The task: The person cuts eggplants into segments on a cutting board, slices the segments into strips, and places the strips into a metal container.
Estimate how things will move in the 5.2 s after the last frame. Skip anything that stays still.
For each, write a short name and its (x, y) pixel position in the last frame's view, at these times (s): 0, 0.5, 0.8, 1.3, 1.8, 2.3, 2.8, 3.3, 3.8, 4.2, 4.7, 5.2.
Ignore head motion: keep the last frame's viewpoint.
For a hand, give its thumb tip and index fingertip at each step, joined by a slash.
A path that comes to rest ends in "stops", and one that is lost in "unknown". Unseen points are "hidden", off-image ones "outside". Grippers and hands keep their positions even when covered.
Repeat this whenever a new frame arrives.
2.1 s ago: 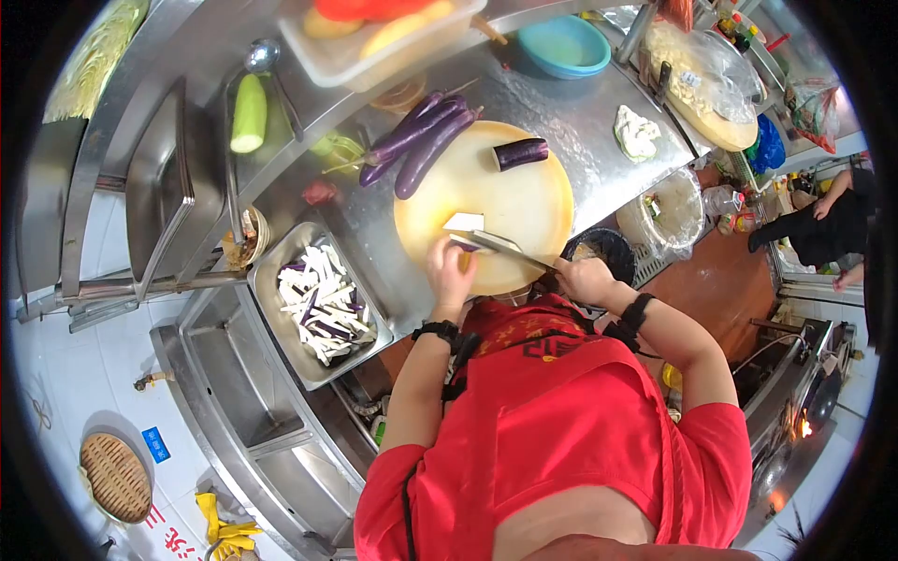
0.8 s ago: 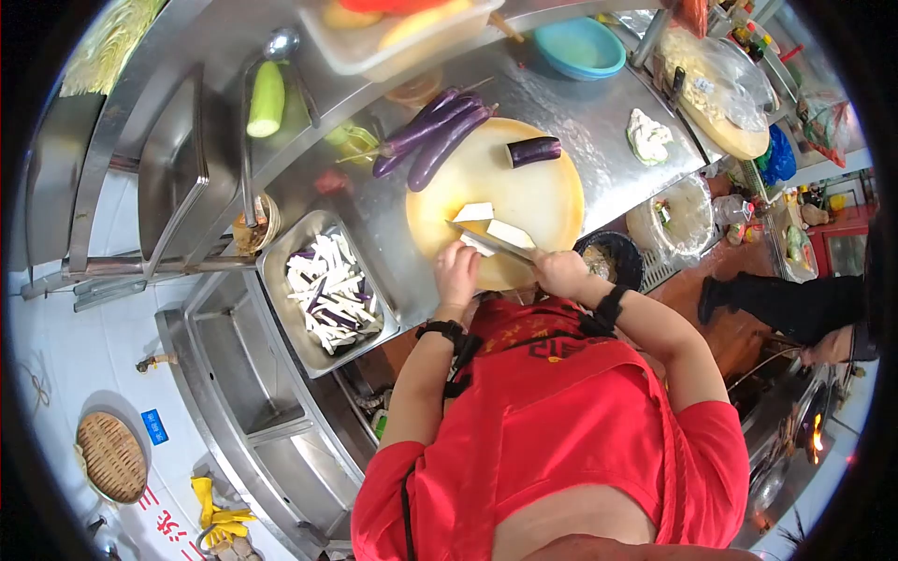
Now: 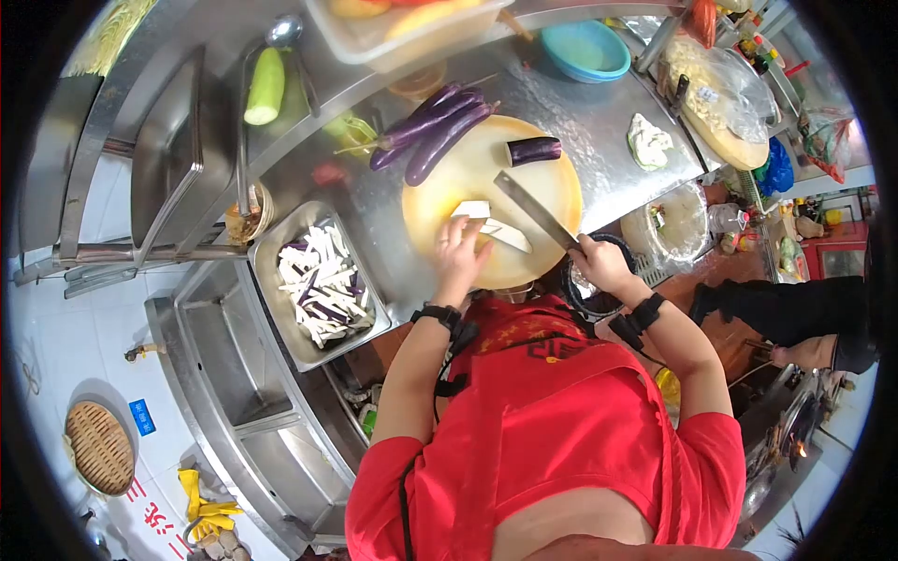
steel cleaver: (535, 209) (528, 230) (526, 234) (524, 233) (513, 234) (526, 252) (504, 237) (501, 232) (485, 243) (482, 242) (575, 204) (591, 221)
eggplant slab with purple skin: (471, 209) (471, 209) (471, 209) (471, 209) (471, 209) (472, 204) (437, 205) (473, 247) (474, 251) (472, 254) hidden hidden
white eggplant slab: (473, 236) (505, 239) (507, 240) (508, 239) (508, 239) (475, 247) hidden hidden hidden hidden hidden hidden
bunch of eggplant strips: hidden hidden hidden hidden hidden hidden (485, 214) (485, 214) (485, 214) (485, 214) (492, 211) (509, 199)
left hand: (484, 241)/(476, 229) (498, 240)/(489, 235) (496, 240)/(485, 235) (493, 238)/(485, 237) (497, 238)/(485, 236) (457, 213)/(455, 202) (430, 214)/(430, 207) (453, 239)/(446, 236) (465, 256)/(458, 259) (467, 257)/(461, 257) (484, 234)/(510, 199) (493, 216)/(502, 198)
right hand: (573, 253)/(583, 250) (582, 262)/(585, 253) (580, 262)/(584, 256) (575, 259)/(579, 250) (557, 260)/(563, 254) (578, 273)/(577, 261) (553, 265)/(561, 262) (545, 263)/(554, 257) (532, 273)/(539, 264) (528, 270)/(536, 263) (633, 246)/(628, 222) (639, 260)/(632, 231)

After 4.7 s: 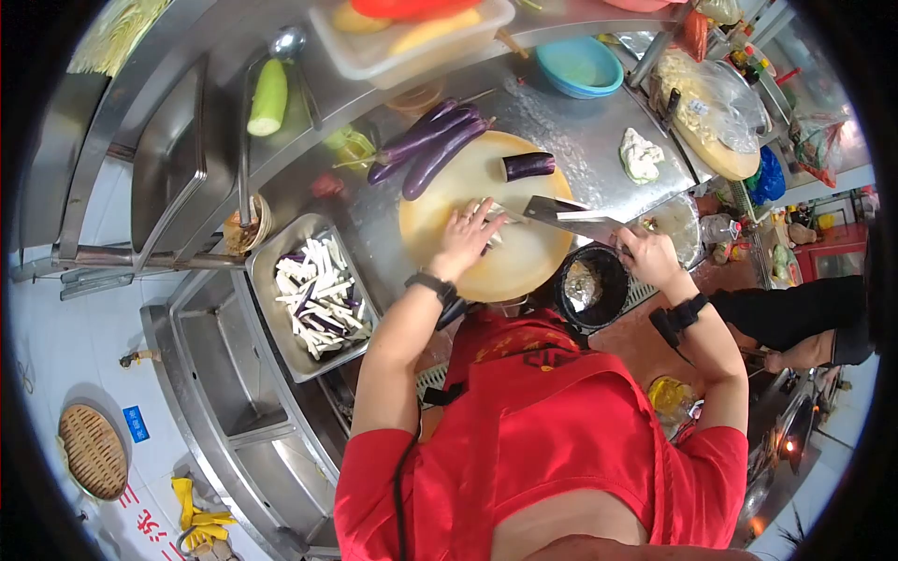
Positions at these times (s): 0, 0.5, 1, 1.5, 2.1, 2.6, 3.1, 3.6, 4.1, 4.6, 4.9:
steel cleaver: (568, 217) (584, 234) (548, 243) (394, 287) (503, 232) (545, 231) (566, 261) (546, 233) (547, 231) (530, 234) (523, 228)
long purple eggplant: (428, 135) (428, 135) (428, 135) (428, 135) (428, 135) (428, 135) (438, 131) (408, 185) (456, 243) (474, 245) (481, 243)
bunch of eggplant strips: (488, 224) (505, 213) (452, 216) (283, 332) (294, 306) hidden hidden hidden hidden hidden hidden
left hand: (480, 248)/(504, 214) (488, 230)/(497, 213) (466, 223)/(451, 200) (372, 289)/(335, 265) (343, 283)/(330, 270) (437, 176)/(425, 154) (398, 151)/(397, 141) (354, 210)/(364, 172) (476, 265)/(486, 234) (474, 260)/(472, 227) (475, 265)/(475, 233)
right hand: (625, 258)/(620, 234) (631, 271)/(624, 243) (604, 268)/(593, 243) (441, 285)/(416, 273) (560, 270)/(555, 246) (576, 281)/(583, 279) (576, 281)/(582, 280) (576, 280)/(582, 277) (575, 277)/(581, 274) (567, 279)/(572, 274) (556, 270)/(562, 266)

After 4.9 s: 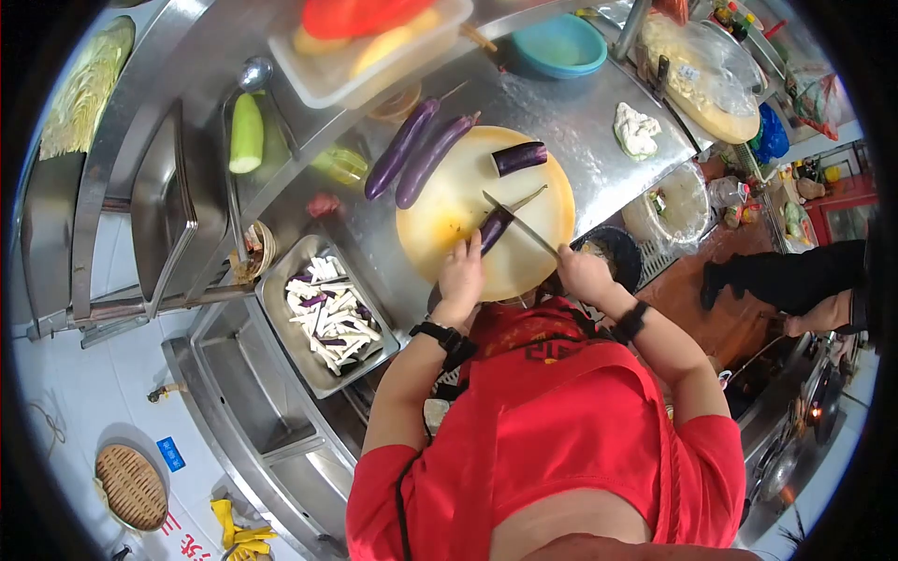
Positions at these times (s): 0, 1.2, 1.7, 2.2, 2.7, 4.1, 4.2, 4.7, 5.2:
steel cleaver: (521, 223) (722, 235) (606, 207) (505, 240) (496, 239) (500, 248) (496, 246) (518, 252) (528, 232)
short purple eggplant segment: (519, 157) (519, 157) (494, 244) (484, 249) (484, 250) (485, 245) (486, 245) (485, 252) (485, 262)
long purple eggplant: (481, 243) (432, 231) stops
left hand: (478, 266)/(474, 234) (623, 206)/(624, 171) (474, 253)/(478, 231) (468, 255)/(454, 249) (469, 256)/(456, 249) (470, 251)/(459, 248) (470, 251)/(458, 248) (469, 254)/(455, 247) (468, 276)/(463, 262)
right hand: (560, 262)/(565, 258) (697, 280)/(693, 283) (631, 263)/(635, 262) (558, 255)/(565, 248) (544, 249)/(553, 244) (553, 264)/(553, 257) (548, 261)/(548, 253) (570, 271)/(575, 263) (575, 267)/(575, 256)

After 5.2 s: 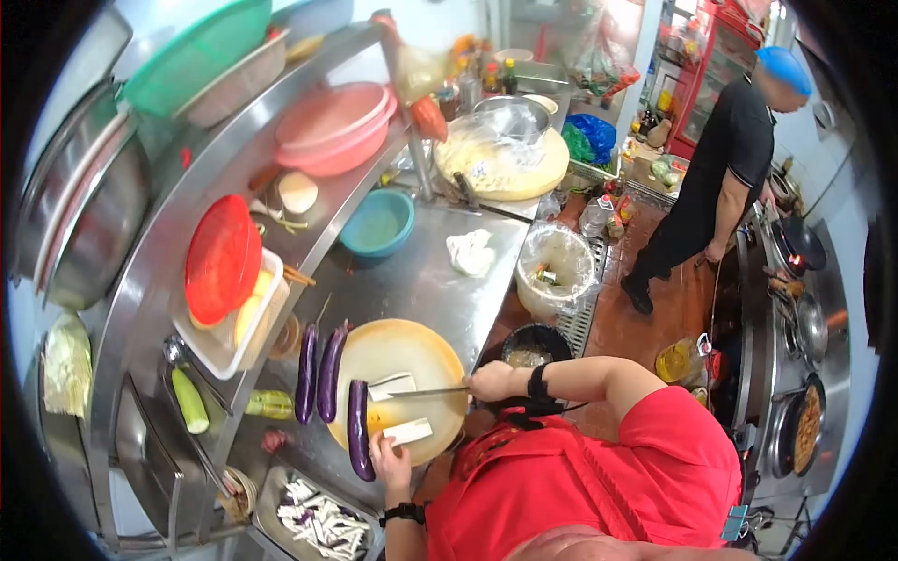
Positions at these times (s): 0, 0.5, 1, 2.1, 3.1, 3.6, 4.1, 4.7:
steel cleaver: (425, 391) (426, 394) (427, 405) (410, 420) (430, 418) (413, 411) (412, 418) (403, 419)
left hand: (401, 448)/(391, 440) (402, 439)/(385, 420) (390, 433)/(383, 428) (393, 436)/(385, 435) (403, 454)/(397, 444) (404, 440)/(399, 431) stops
right hand: (477, 393)/(473, 385) (476, 399)/(477, 388) (472, 406)/(479, 396) (451, 412)/(459, 400) (466, 414)/(469, 405) (456, 403)/(458, 395) (452, 411)/(453, 403) (444, 414)/(447, 403)

